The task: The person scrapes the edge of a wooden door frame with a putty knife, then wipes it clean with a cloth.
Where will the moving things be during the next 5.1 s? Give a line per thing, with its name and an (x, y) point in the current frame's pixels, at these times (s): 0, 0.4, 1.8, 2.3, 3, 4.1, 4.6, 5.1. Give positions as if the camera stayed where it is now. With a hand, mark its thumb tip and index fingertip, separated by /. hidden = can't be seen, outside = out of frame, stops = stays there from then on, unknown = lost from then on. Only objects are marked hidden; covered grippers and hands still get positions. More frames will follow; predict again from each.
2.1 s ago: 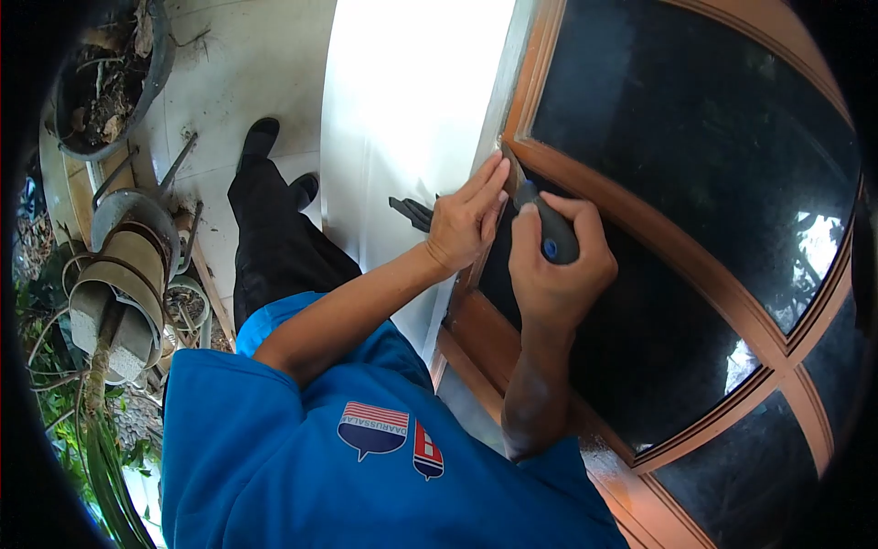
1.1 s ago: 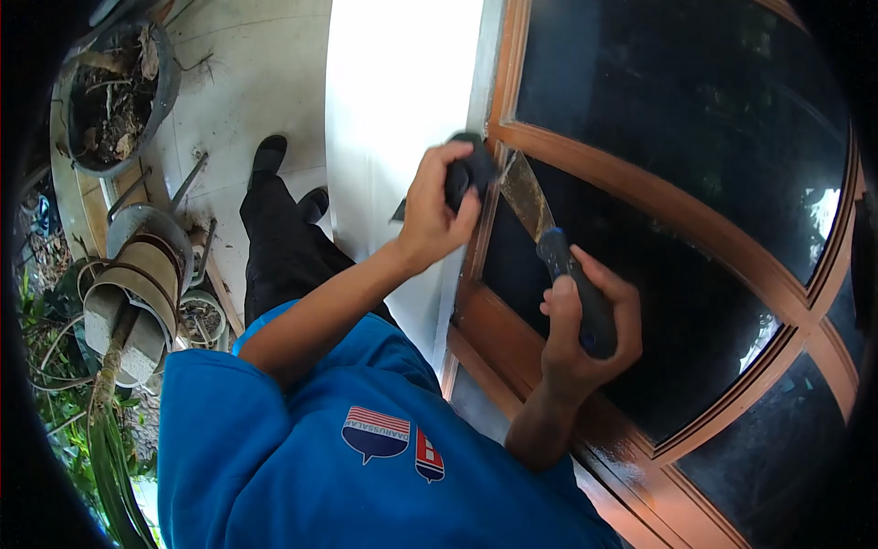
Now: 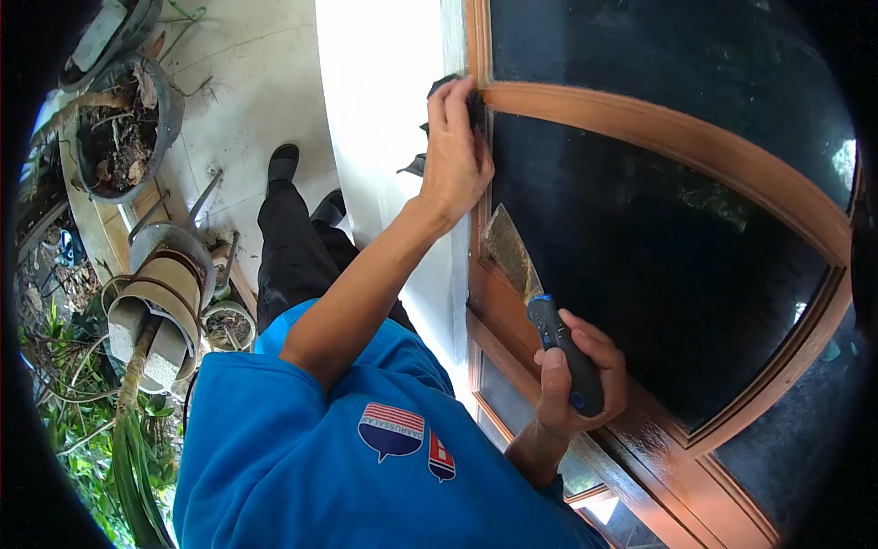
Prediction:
putty knife with gray and blue handle: (540, 305) (526, 328) (523, 304) (531, 283) (475, 132) (471, 101) stops
dark cloth: (457, 107) (465, 141) (441, 114) (447, 131) (404, 166) (400, 162) stops
left hand: (468, 134)/(471, 78) (465, 158)/(465, 108) (468, 142)/(470, 88) (451, 162)/(460, 114) (478, 147)/(470, 104) (474, 133)/(468, 94) stops
right hand: (557, 354)/(576, 335) (538, 374)/(557, 354) (538, 353)/(557, 332) (538, 332)/(559, 307) (475, 146)/(499, 130) (481, 101)/(498, 98) (470, 102)/(492, 96) (471, 109)/(491, 103)

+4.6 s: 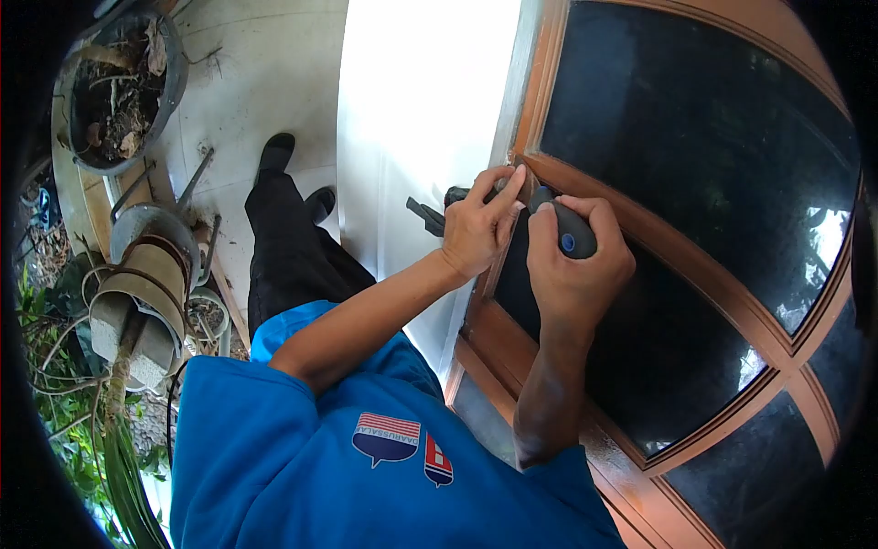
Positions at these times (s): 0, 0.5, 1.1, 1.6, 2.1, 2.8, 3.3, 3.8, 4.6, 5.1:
putty knife with gray and blue handle: (543, 199) (538, 199) (542, 214) (543, 207) (559, 304) (535, 359) (545, 375) (548, 382) (579, 395) (630, 315)
dark cloth: (444, 211) (445, 210) (446, 216) (444, 218) (481, 217) (501, 164) (504, 168) (495, 189) (514, 133) outside
left hand: (516, 199)/(522, 163) (514, 202)/(519, 166) (514, 208)/(522, 175) (512, 200)/(520, 170) (491, 221)/(492, 182) (514, 198)/(530, 154) (505, 196)/(524, 156) (497, 225)/(521, 192) (514, 173)/(548, 125) outside
right hand: (545, 201)/(564, 201) (541, 204)/(558, 202) (541, 222)/(561, 219) (544, 214)/(561, 210) (565, 325)/(580, 314) (535, 384)/(554, 374) (548, 401)/(562, 392) (551, 410)/(567, 400) (570, 431)/(597, 420) (616, 363)/(645, 349)

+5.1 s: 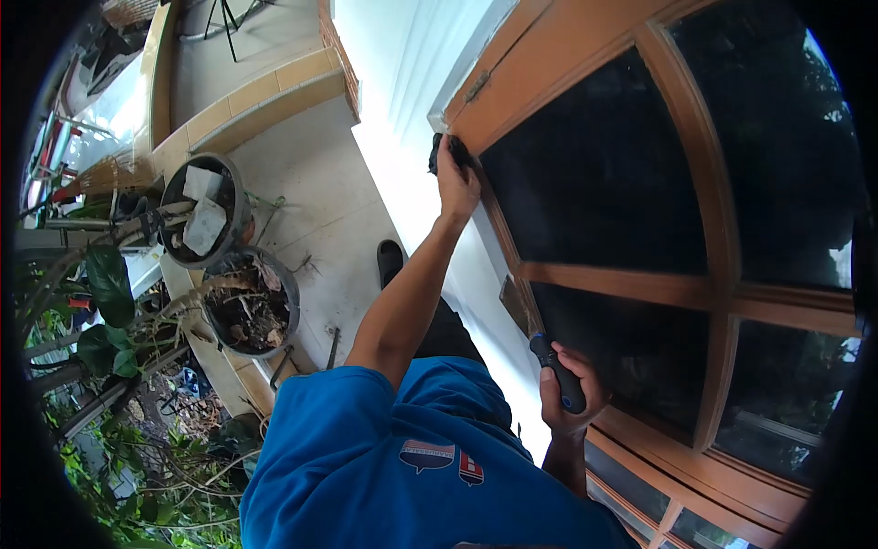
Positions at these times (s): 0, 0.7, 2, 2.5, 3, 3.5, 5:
putty knife with gray and blue handle: (539, 342) (503, 213) (484, 239) (465, 243) (473, 251) (484, 258) (445, 164)
dark cloth: (447, 154) (439, 133) (437, 131) (437, 137) (441, 177) (452, 118) (413, 199)
left hand: (463, 168)/(446, 133) (453, 156)/(453, 128) (458, 151)/(449, 128) (464, 158)/(457, 143) (440, 174)/(433, 153) (460, 138)/(455, 116) (439, 152)/(453, 160)
right hand: (548, 369)/(561, 355) (514, 242)/(527, 224) (485, 267)/(509, 254) (467, 273)/(492, 255) (472, 288)/(496, 270) (480, 295)/(505, 277) (443, 203)/(463, 179)

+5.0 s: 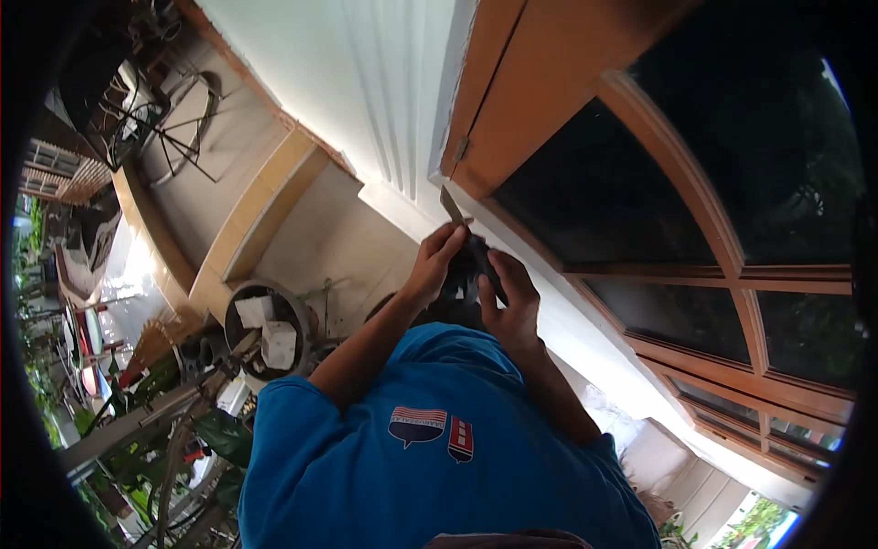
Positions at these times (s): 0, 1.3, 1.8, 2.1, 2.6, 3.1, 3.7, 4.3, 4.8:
putty knife with gray and blue handle: (471, 239) (509, 268) (502, 265) (504, 264) (501, 275) (472, 226) (465, 192) stops
dark cloth: (458, 274) (441, 151) (447, 119) (446, 100) (448, 104) (443, 204) (453, 249) stops
left hand: (460, 228)/(472, 223) (447, 176)/(447, 168) (462, 156)/(465, 139) (469, 141)/(472, 108) (472, 149)/(472, 127) (441, 215)/(449, 201) (470, 187)/(477, 189) (468, 190)/(475, 194) (467, 190)/(474, 196)
right hand: (486, 278)/(493, 252) (505, 291)/(516, 274) (496, 286)/(508, 269) (494, 288)/(510, 272) (492, 297)/(505, 281) (477, 256)/(486, 227) (467, 220)/(473, 194) stops

